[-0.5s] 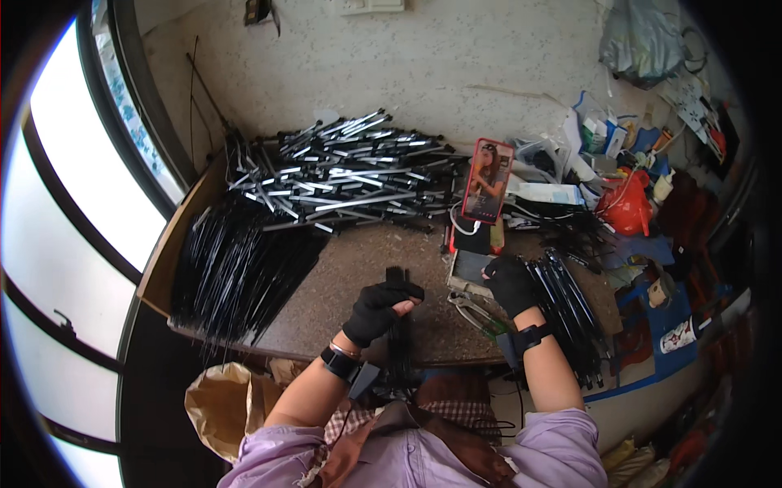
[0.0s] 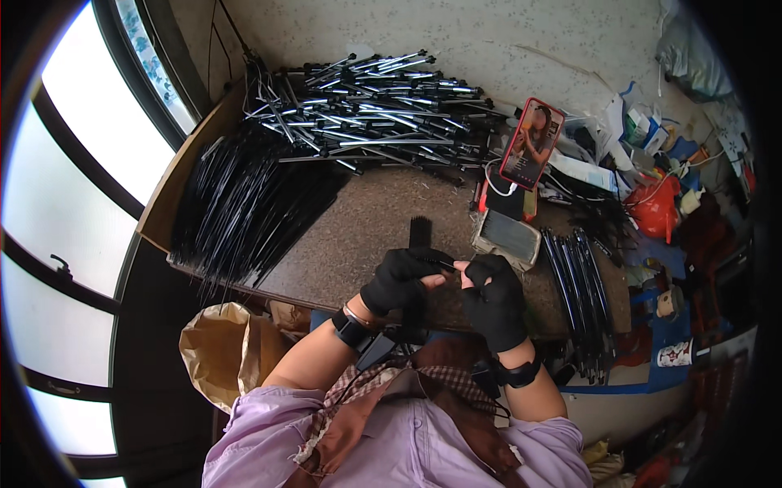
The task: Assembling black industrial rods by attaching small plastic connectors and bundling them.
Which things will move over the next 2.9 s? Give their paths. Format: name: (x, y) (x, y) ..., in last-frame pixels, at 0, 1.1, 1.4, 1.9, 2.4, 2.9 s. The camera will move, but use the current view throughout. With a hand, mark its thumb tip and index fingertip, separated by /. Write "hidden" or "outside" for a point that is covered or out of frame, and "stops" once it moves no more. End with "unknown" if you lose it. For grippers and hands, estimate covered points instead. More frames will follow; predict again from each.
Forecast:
bundle of thin black rods: (415, 282) (411, 283) (413, 295) (413, 318) (393, 329) (376, 342)
short thin metal wire: (448, 265) (416, 270) (414, 325) (393, 347) (371, 369) (334, 403)
left hand: (441, 280)/(448, 273) (436, 297)/(447, 282) (441, 318)/(453, 294) (417, 375)/(437, 367) (411, 356)/(424, 319) (392, 346)/(405, 333)
right hand: (464, 280)/(460, 266) (440, 281)/(430, 269) (428, 293)/(413, 273) (424, 287)/(413, 260) (513, 243)/(521, 236) (449, 306)/(450, 303)

